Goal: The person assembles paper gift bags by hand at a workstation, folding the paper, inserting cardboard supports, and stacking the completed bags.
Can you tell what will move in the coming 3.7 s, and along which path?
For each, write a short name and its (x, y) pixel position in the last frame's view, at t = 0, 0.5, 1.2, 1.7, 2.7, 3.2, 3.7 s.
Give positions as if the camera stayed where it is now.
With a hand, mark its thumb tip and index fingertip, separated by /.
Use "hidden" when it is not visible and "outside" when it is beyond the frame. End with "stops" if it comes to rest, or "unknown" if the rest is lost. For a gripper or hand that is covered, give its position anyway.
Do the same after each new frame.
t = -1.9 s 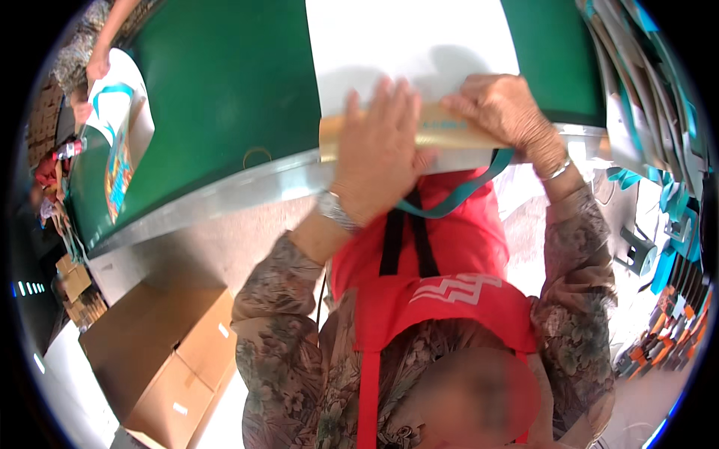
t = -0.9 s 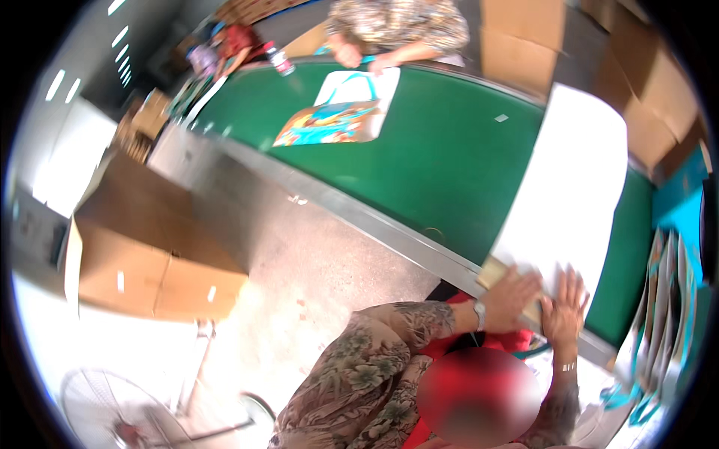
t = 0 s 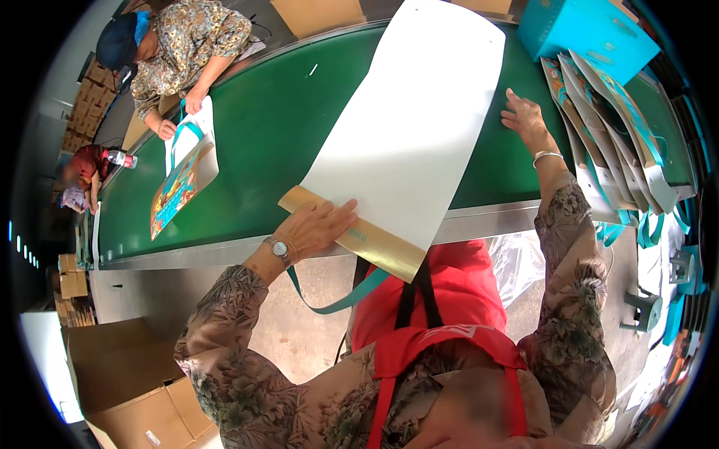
gold and teal paper gift bag with white inside: (410, 129) (429, 106) (415, 146) (417, 172) (417, 157) (451, 126) (445, 181)
left hand: (331, 234)/(350, 214) (269, 151)/(298, 125) (467, 245)/(480, 226) (391, 239)/(417, 239) (400, 237)/(425, 231) (388, 169)/(414, 157) (411, 256)/(423, 238)
right hand: (504, 90)/(513, 97) (501, 97)/(508, 111) (477, 295)/(471, 284) (526, 268)/(504, 258) (528, 279)/(519, 262) (501, 260)/(495, 238) (500, 241)/(493, 222)

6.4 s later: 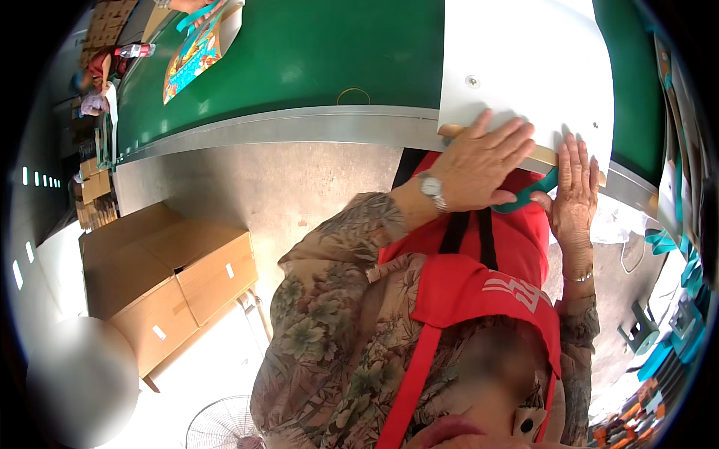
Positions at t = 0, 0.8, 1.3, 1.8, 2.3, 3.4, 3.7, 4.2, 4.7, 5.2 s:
gold and teal paper gift bag with white inside: (526, 56) (529, 71) (531, 78) (529, 70) (522, 77) (535, 59) (530, 40) (529, 25) (533, 96) (572, 9)
left hand: (519, 200)/(532, 140) (459, 157)/(475, 123) (454, 177)/(471, 161) (466, 115)/(454, 116) (469, 97)/(422, 109) (506, 169)/(516, 106) (507, 176)/(511, 106) (489, 180)/(501, 131) (467, 315)/(501, 251) unknown
right hand: (527, 198)/(562, 141) (564, 194)/(584, 149) (538, 206)/(540, 177) (599, 190)/(602, 171) (585, 131)/(591, 144) (509, 173)/(534, 106) (548, 180)/(589, 119) (579, 220)/(615, 150) (598, 167)/(608, 120) (615, 114)/(616, 101)

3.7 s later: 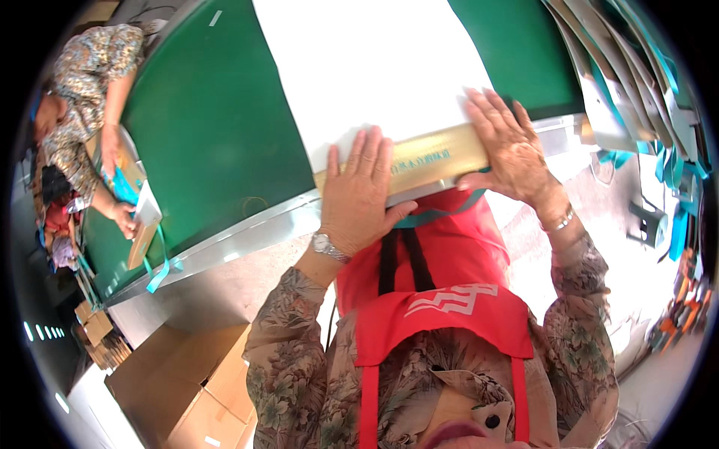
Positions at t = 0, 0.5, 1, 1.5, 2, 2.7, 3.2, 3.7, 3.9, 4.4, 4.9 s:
gold and teal paper gift bag with white inside: (371, 62) (352, 54) (380, 141) (356, 23) (376, 15) outside outside (367, 13) (362, 62) (382, 3) hidden
left hand: (413, 205)/(384, 140) (396, 220)/(382, 174) (404, 364)/(400, 310) unknown
right hand: (456, 187)/(469, 101) (512, 199)/(514, 111) (508, 136)/(491, 86) (494, 76)/(494, 57) (454, 24)/(478, 8) (400, 84)/(399, 43) (475, 54)/(487, 31) (475, 44)/(461, 42) (493, 9)/(464, 14) outside unknown

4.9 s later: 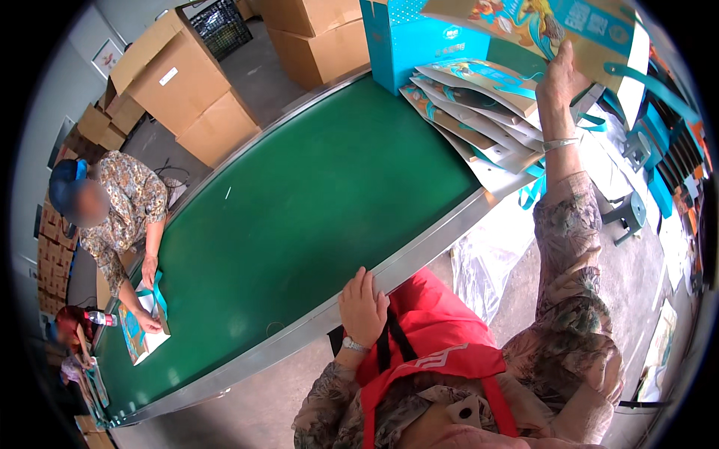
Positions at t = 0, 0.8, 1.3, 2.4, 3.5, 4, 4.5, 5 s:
gold and teal paper gift bag with white inside: (545, 28) (504, 83) (490, 101) (391, 203) (258, 200) (300, 281) stops
stack of folded gold and teal gift bags: (477, 121) (477, 121) (479, 135) (421, 258) (305, 217) (346, 260) stops
thin yellow rubber band: (275, 329) (275, 329) (275, 329) (275, 329) hidden hidden (354, 295) (466, 295)
left hand: (380, 294)/(369, 272) (449, 151)/(447, 174) (467, 124)/(467, 144) (394, 274)/(407, 255) (372, 252)/(363, 243) (308, 368)/(298, 359) (327, 376)/(327, 354) (474, 338)/(482, 333)
right hand: (563, 42)/(562, 39) (509, 64)/(513, 55) (504, 116)/(516, 107) (446, 218)/(446, 134) (336, 189)/(321, 159) (348, 340)/(341, 328) (357, 341)/(364, 336) (503, 312)/(501, 304)

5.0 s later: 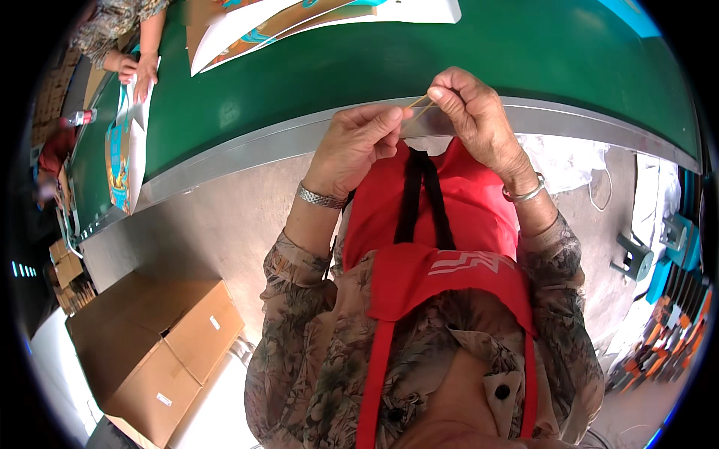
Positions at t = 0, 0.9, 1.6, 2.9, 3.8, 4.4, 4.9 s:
thin yellow rubber band: (419, 107) hidden hidden (492, 153) (518, 213) hidden hidden
left hand: (394, 107)/(408, 114) (453, 153)/(443, 150) (438, 155)/(442, 165) (485, 151)/(483, 162) (478, 319)/(503, 273) (484, 324)/(508, 278) (482, 305)/(505, 267)
right hand: (427, 89)/(432, 90) (460, 123)/(468, 154) (448, 150)/(432, 146) (464, 165)/(497, 154) (524, 216)/(522, 213) (507, 241)/(512, 247) (488, 219)/(492, 210)

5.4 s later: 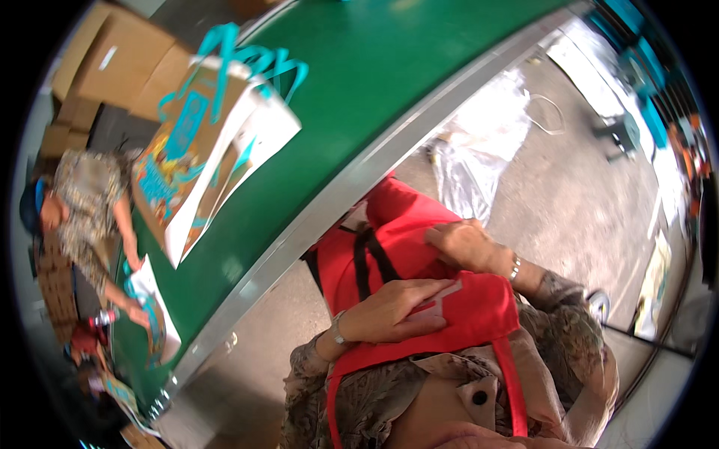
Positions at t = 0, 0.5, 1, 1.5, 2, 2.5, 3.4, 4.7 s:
gold and teal paper gift bag with white inside: (180, 152) (180, 152) (180, 152) (167, 160) (186, 156) (176, 168) stops
stack of folded gold and teal gift bags: (219, 163) (219, 163) (219, 163) (216, 165) (225, 161) (198, 187) (198, 187) (222, 174)
left hand: (439, 326)/(451, 280) (444, 299)/(448, 263) (230, 215)/(227, 211) (160, 209)/(162, 211) (173, 208)/(176, 214) (206, 242)/(208, 247) (237, 267)/(232, 266) (239, 268)/(234, 266)
right hand: (438, 251)/(434, 241) (452, 235)/(445, 232) (367, 165)/(361, 150) (330, 203)/(329, 194) (328, 195)/(328, 186) (329, 185)/(330, 180) (332, 196)/(332, 187) (254, 59)/(256, 73)

